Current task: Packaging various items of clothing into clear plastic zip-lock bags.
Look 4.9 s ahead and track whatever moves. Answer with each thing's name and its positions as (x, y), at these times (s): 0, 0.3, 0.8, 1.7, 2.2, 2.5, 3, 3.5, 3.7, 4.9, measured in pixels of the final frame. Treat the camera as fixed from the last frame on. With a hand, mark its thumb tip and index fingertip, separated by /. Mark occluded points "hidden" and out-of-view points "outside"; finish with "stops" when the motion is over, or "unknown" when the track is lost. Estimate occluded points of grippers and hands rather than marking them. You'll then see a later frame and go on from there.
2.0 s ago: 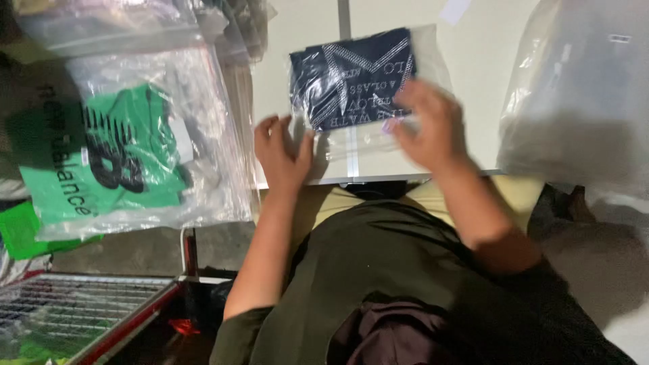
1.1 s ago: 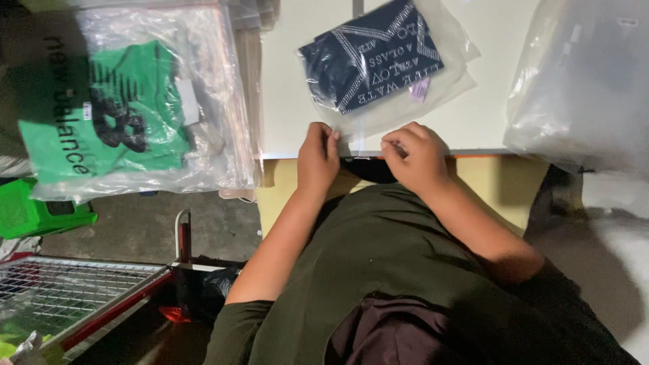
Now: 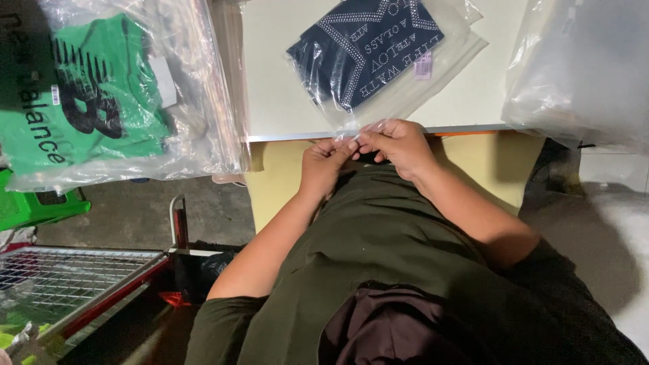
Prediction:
navy star-print shirt in clear zip bag: (378, 55) (380, 56) (380, 58) (377, 63) (379, 63) (382, 64) (384, 66) (386, 72) (390, 74) (404, 63)
left hand: (351, 144)/(354, 145) (352, 144)/(357, 145) (355, 145)/(358, 142) (341, 147)/(341, 148) (338, 149)/(337, 151) (341, 150)/(338, 152) (340, 152)/(334, 156) (338, 155)/(333, 158) (338, 155)/(333, 158) (401, 97)/(384, 41)
right hand: (366, 134)/(362, 134) (365, 135)/(361, 140) (365, 136)/(360, 137) (374, 123)/(366, 127) (393, 116)/(381, 122) (410, 107)/(400, 111) (424, 99)/(412, 104) (440, 95)/(431, 102) (450, 93)/(437, 98) (388, 57)/(409, 8)

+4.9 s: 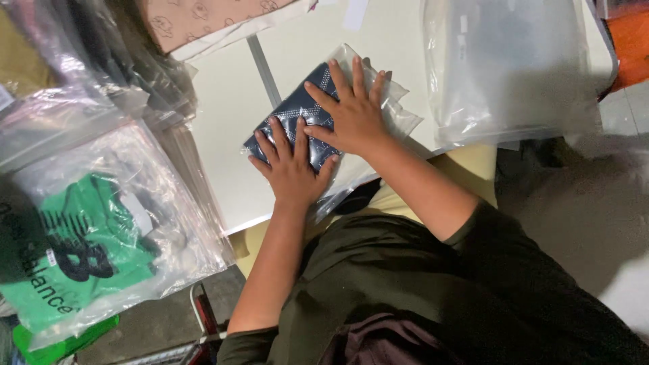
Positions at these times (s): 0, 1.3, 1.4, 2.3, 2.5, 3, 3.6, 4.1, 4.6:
navy star-print shirt in clear zip bag: (324, 127) (319, 127) (319, 128) (326, 125) (328, 117) (329, 133) (297, 141) (306, 138) (306, 172)
left hand: (336, 155)/(299, 117) (337, 155)/(301, 119) (338, 155)/(301, 119) (338, 157)/(298, 117) (341, 159)/(297, 115) (281, 162)/(271, 167) (205, 172)/(218, 171) (252, 174)/(240, 166) (247, 245)/(222, 222)
right hand: (308, 129)/(307, 84) (308, 125)/(311, 69) (311, 126)/(313, 73) (404, 153)/(407, 130) (402, 148)/(408, 125) (382, 144)/(406, 94) (391, 150)/(402, 91) (392, 130)/(400, 128) (370, 141)/(373, 128)

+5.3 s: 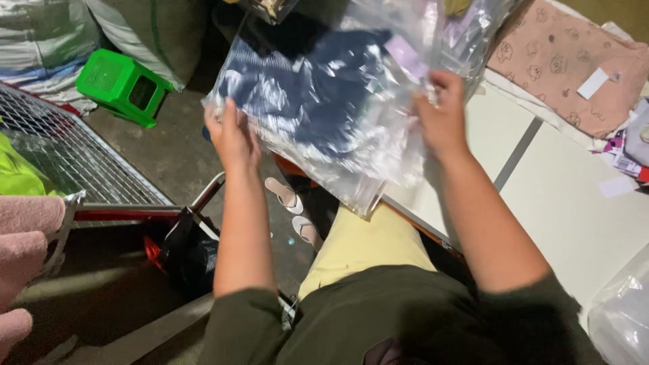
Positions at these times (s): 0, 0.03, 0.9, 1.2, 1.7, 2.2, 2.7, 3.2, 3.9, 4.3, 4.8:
navy star-print shirt in clear zip bag: (319, 91) (315, 85) (324, 63) stops
left hand: (236, 106)/(211, 102) (234, 108)/(207, 105) (324, 146)/(280, 127) (458, 207)/(461, 170) (474, 214)/(479, 179) (477, 215)/(484, 181) (508, 249)/(530, 216) outside outside outside (528, 319)/(550, 305)
right hand: (416, 99)/(431, 81) (410, 104)/(425, 83) (425, 175)/(425, 169) (470, 210)/(465, 206) (514, 250)/(516, 242) outside (641, 361)/outside outside outside outside outside

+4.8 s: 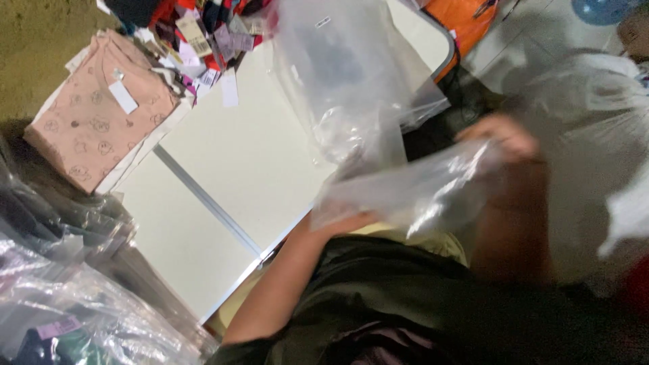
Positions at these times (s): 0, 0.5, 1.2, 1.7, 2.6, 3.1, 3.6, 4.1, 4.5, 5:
clear plastic zip-lock bag: (406, 185) (302, 256) (220, 242) (212, 233) (224, 177) (206, 216) (193, 225) (187, 220) (185, 229) (181, 257)
left hand: (359, 185)/(350, 157) (255, 278)/(203, 227) (210, 273)/(223, 272) (211, 265)/(217, 255) (143, 271)/(96, 287) (199, 275)/(189, 259) (252, 231)/(236, 229) (202, 244)/(202, 241) (208, 269)/(189, 248) (268, 272)/(252, 254)
right hand: (405, 198)/(400, 200) (323, 233)/(321, 246) (351, 133)/(340, 95) (384, 135)/(360, 92) (301, 145)/(297, 141) (294, 191)/(287, 173) (275, 223)/(268, 215) (260, 216)/(264, 212) (256, 196)/(246, 170) (113, 215)/(102, 214)

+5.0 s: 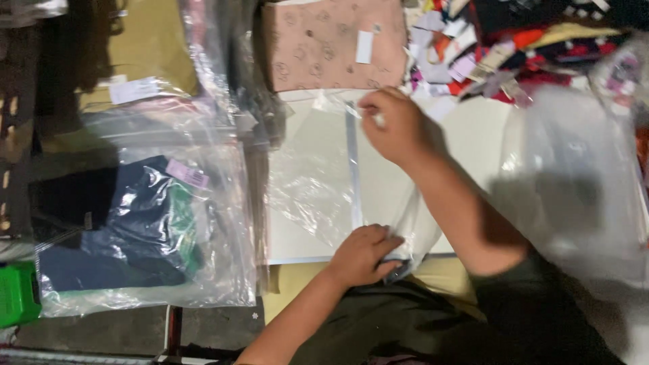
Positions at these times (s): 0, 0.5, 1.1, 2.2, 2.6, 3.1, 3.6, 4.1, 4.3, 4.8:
clear plastic zip-lock bag: (345, 182) (332, 193) (337, 190) (333, 194) (338, 189) (349, 181) (341, 144) (342, 140) (353, 149) (367, 156)
pink cartoon-print shirt: (337, 46) (342, 46) (342, 42) (342, 165) (347, 169) (388, 148) (390, 105) (444, 177) (410, 228) (416, 232)
left hand: (396, 266)/(400, 241) (390, 271)/(395, 252) (386, 273)/(389, 254) (387, 266)/(388, 244) (386, 262)/(386, 240) (382, 256)/(389, 244) (349, 213)/(351, 202) (338, 214)/(346, 181) (339, 217)/(346, 178) (346, 232)/(367, 190)
right hand: (366, 114)/(364, 105) (307, 93)/(301, 72) (331, 28)/(318, 18) (303, 171)/(313, 151) (329, 182)/(343, 167) (373, 151)/(393, 148) (376, 98)/(393, 94) (448, 159)/(443, 147) (412, 219)/(405, 213) (410, 218)/(407, 212)

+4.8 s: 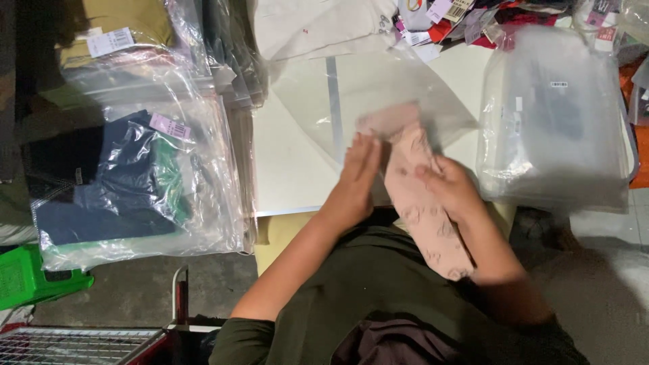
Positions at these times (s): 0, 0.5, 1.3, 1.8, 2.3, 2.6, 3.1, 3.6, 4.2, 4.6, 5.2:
clear plastic zip-lock bag: (370, 109) (359, 117) (367, 111) (357, 112) (355, 108) (358, 110) (358, 120) (355, 115) (350, 126) (356, 129) (367, 124)
pink cartoon-print shirt: (421, 188) (370, 128) (362, 112) (352, 115) (338, 102) (341, 101) (344, 107) (350, 100) (349, 106) (355, 113) (368, 109)
left hand: (354, 185)/(374, 137) (374, 208)/(396, 176) (375, 218)/(399, 189) (375, 220)/(398, 190) (381, 224)/(404, 201) (380, 227)/(406, 210) (296, 174)/(272, 152) (296, 122)/(293, 92) (333, 112)/(311, 91) (277, 72)/(268, 70) (284, 122)/(286, 121)
right hand: (416, 169)/(412, 165) (361, 108)/(361, 90) (383, 114)/(381, 87) (347, 145)/(341, 112) (322, 147)/(318, 107) (329, 145)/(330, 106) (438, 195)/(434, 190) (412, 96)/(417, 92) (368, 114)/(373, 83) (393, 53)/(405, 46) (456, 66)/(446, 64)

